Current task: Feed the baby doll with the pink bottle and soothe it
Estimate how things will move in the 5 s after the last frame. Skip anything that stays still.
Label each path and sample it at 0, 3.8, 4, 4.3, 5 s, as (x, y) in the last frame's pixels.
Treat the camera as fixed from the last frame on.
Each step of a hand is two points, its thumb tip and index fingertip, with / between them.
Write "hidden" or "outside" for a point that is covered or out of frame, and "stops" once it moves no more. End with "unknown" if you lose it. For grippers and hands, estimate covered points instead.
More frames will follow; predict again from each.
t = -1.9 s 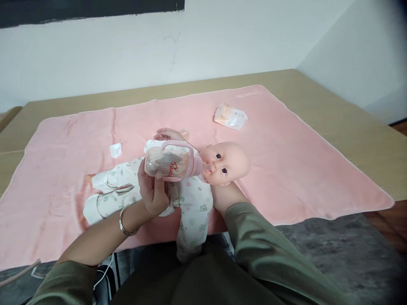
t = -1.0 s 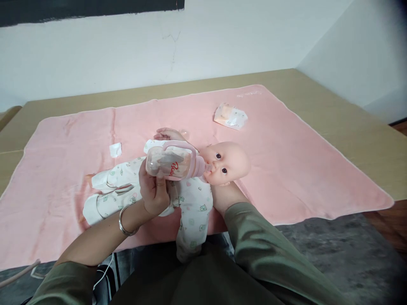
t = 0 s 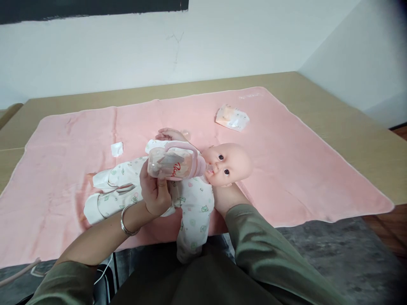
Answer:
right hand: (216, 171)/(220, 162) (223, 145)/(215, 148) (214, 139)/(211, 146) (198, 147)/(202, 151) (202, 164)/(202, 161)

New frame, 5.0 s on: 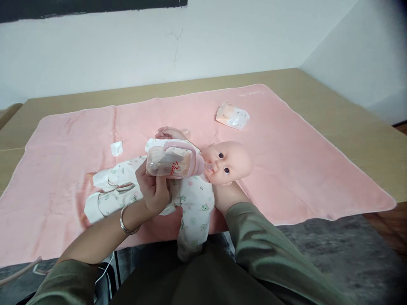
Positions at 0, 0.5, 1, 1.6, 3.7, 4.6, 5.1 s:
left hand: (161, 169)/(151, 161) (161, 169)/(151, 160) (162, 167)/(152, 160) (163, 167)/(152, 159) (163, 169)/(154, 155) (162, 170)/(153, 155) (173, 172)/(153, 155)
right hand: (202, 163)/(202, 160) (211, 151)/(210, 151) (199, 150)/(204, 151) (185, 146)/(195, 144) unknown

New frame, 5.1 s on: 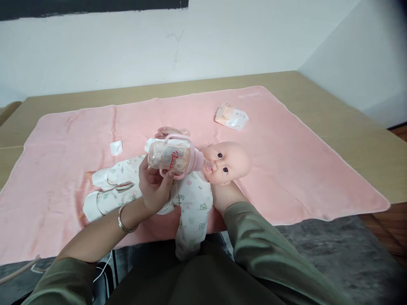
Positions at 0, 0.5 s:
left hand: (173, 172)/(153, 154) (181, 175)/(153, 154)

